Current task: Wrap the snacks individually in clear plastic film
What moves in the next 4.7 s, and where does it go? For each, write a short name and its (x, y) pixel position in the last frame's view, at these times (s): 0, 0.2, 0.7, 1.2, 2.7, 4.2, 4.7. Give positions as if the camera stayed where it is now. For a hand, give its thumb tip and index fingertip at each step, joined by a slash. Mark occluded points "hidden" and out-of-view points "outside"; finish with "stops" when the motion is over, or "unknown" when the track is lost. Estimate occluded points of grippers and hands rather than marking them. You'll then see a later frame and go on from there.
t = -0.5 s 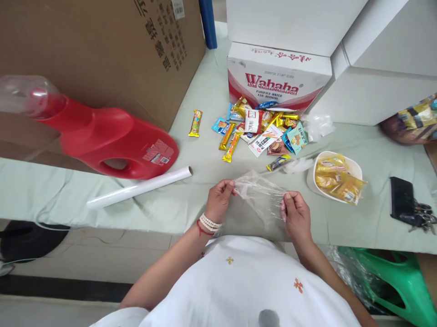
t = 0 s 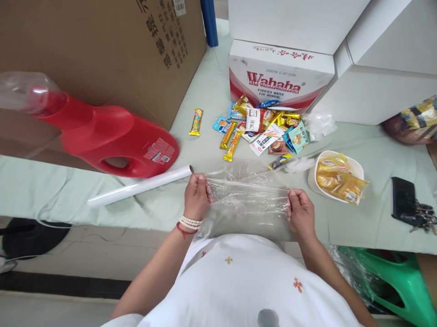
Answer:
clear plastic film sheet: (247, 195) (247, 194) (258, 202) (258, 205) (258, 205) (245, 185) (252, 189)
white snack packet: (266, 140) (266, 140) (266, 140) (262, 143) (251, 189) (252, 195) (254, 195)
left hand: (205, 173)/(205, 182) (207, 178)/(203, 176) (220, 196)/(222, 201) (232, 200)/(237, 184) (225, 211)/(230, 186) (212, 184)/(211, 179) (242, 196)/(250, 192)
right hand: (290, 189)/(290, 196) (285, 188)/(284, 194) (294, 196)/(292, 201) (268, 145)/(255, 135) (249, 200)/(256, 182) (281, 181)/(278, 175) (254, 175)/(248, 174)

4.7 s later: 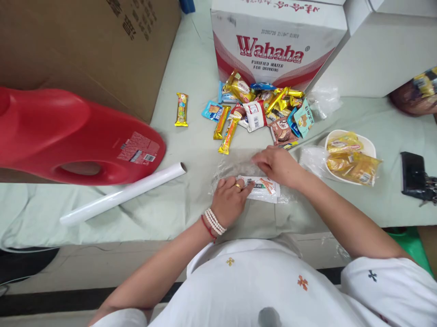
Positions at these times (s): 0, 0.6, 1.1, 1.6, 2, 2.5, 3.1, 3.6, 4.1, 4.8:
clear plastic film sheet: (253, 180) (252, 186) (245, 187) (254, 186) (266, 188) (255, 181) (355, 168) (337, 161) (348, 160) (342, 159)
white snack packet: (259, 188) (253, 188) (253, 189) (258, 188) (266, 189) (257, 183) (359, 169) (339, 162) (349, 159) (342, 159)
left hand: (247, 191)/(255, 185) (231, 162)/(231, 156) (223, 195)/(225, 200) (244, 193)/(242, 197) (256, 187)/(255, 178) (254, 187)/(249, 188) (256, 195)/(255, 195) (247, 198)/(245, 194) (245, 197)/(243, 194) (244, 200)/(245, 198)
right hand: (258, 166)/(251, 165) (263, 202)/(248, 197) (262, 200)/(247, 197) (262, 203)/(250, 199) (283, 189)/(288, 182) (262, 192)/(255, 187) (372, 172)/(377, 167) (341, 142)/(348, 143) (375, 151)/(375, 151) (365, 142)/(367, 135)

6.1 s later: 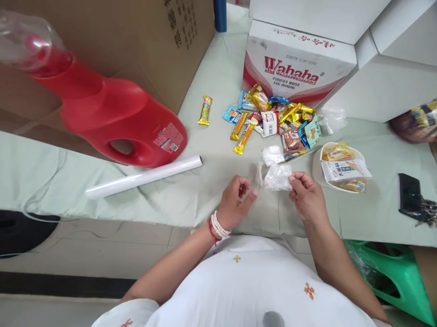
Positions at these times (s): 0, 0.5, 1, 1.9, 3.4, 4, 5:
clear plastic film sheet: (277, 177) (270, 192) (231, 185) (229, 180) (270, 188) (261, 181) (257, 191)
clear plastic film sheet: hidden hidden (254, 188) (290, 175) hidden hidden hidden
folded plastic film wad: (272, 154) (272, 154) (272, 154) (293, 167) (307, 172) stops
left hand: (260, 192)/(251, 189) (267, 196)/(258, 206) (226, 183)/(225, 193) (226, 190)/(221, 190) (222, 184)/(225, 178) (261, 190)/(255, 194) (231, 180)/(231, 188)
right hand: (289, 177)/(289, 179) (308, 166)/(301, 160) (277, 176)/(277, 171) (288, 183)/(289, 174) (297, 189)/(295, 188) (301, 197)/(299, 194) (282, 176)/(282, 178)

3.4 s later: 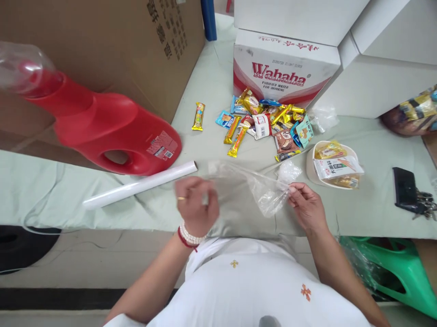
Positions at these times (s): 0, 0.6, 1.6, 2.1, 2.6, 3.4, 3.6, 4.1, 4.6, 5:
clear plastic film sheet: (263, 189) (254, 182) (252, 192) (242, 198) (252, 189) (257, 195) (257, 195) (248, 196) (246, 181) (240, 177)
red and white snack packet: (262, 125) (262, 125) (262, 125) (262, 125) (262, 125) (260, 123) (279, 131) (247, 187) stops
left hand: (215, 188)/(217, 181) (253, 191)/(249, 196) (225, 184)/(226, 191) (202, 185)/(201, 177) (218, 160)/(218, 162) (236, 196)/(240, 180) (236, 197)/(239, 179) (221, 220)/(229, 199) (216, 183)/(215, 189) (202, 172)/(211, 162)
right hand: (290, 188)/(288, 188) (294, 196)/(293, 193) (276, 176)/(276, 178) (279, 175)/(281, 179) (291, 174)/(292, 178) (260, 130)/(269, 123) (275, 141)/(281, 125) (267, 225)/(261, 206) (281, 189)/(276, 193) (258, 160)/(257, 150)

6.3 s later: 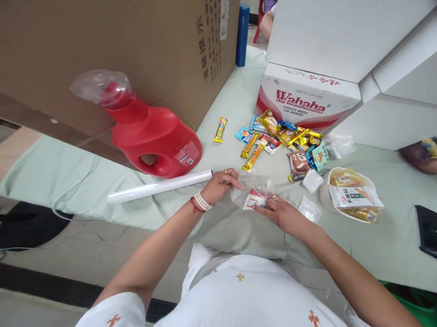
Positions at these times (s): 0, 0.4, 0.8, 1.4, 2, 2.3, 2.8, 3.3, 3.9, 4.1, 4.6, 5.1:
white snack packet: (355, 197) (355, 197) (355, 197) (355, 197) (355, 197) (355, 197) (355, 197) (355, 197) (367, 195) (384, 194) (396, 170) (391, 175)
clear plastic film sheet: (251, 193) (250, 194) (251, 199) (258, 201) (268, 207) (269, 198) (304, 205) (353, 182) (361, 180) (373, 177) (388, 155) (383, 156)
red and white snack packet: (255, 200) (255, 201) (256, 202) (258, 201) (264, 203) (269, 197) (305, 205) (353, 182) (361, 180) (373, 177) (388, 155) (383, 156)
clear plastic film sheet: (310, 210) (310, 210) (310, 210) (310, 210) (310, 210) (310, 210) (310, 210) (310, 210) (310, 210) (310, 210) (310, 210) (297, 207)
white bowl of yellow snacks: (349, 194) (349, 194) (349, 194) (349, 194) (349, 194) (349, 194) (349, 194) (349, 194) (350, 189) (362, 189) (379, 165) (375, 168)
long yellow-orange snack bar: (253, 157) (261, 166) stops
left hand: (237, 186)/(242, 187) (253, 184)/(261, 167) (232, 195)/(229, 203) (254, 196)/(249, 196) (262, 198)/(257, 183) (265, 198)/(265, 195) (293, 239)/(298, 200) (249, 222)/(254, 207) (239, 212)/(242, 208) (238, 214)/(242, 214) (232, 218)/(239, 219) (275, 214)/(272, 213)
right hand: (269, 212)/(252, 207) (271, 212)/(252, 207) (270, 210)/(259, 204) (268, 212)/(252, 207) (282, 209)/(282, 205) (274, 205)/(267, 205) (317, 209)/(312, 197) (368, 179)/(361, 175) (333, 206)/(335, 191) (361, 210)/(354, 195) (386, 194)/(377, 182) (297, 212)/(298, 215)

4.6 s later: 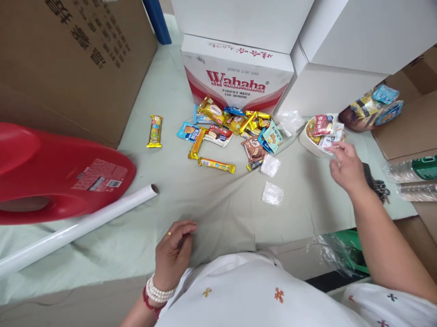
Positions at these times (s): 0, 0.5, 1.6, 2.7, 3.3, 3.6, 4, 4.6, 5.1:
white snack packet: (332, 138) (325, 147) stops
clear plastic film sheet: (272, 193) (258, 197) (230, 205) (221, 207) (217, 211) (217, 216) (214, 207) (214, 200) (221, 191)
white bowl of yellow snacks: (320, 136) (312, 142) stops
left hand: (189, 233)/(198, 231) (232, 216)/(232, 213) (205, 196)/(201, 199) (219, 210)/(215, 212) (196, 203)/(197, 207) (192, 201)/(193, 208) (189, 201)/(194, 208) (189, 202)/(200, 203) (192, 210)/(197, 217)
right hand: (330, 161)/(321, 151) (257, 203)/(260, 205) (242, 206)/(247, 208) (216, 218)/(215, 208) (227, 198)/(231, 200) (231, 200)/(234, 202) (213, 215)/(223, 194) (225, 210)/(229, 207) (244, 194)/(250, 188)

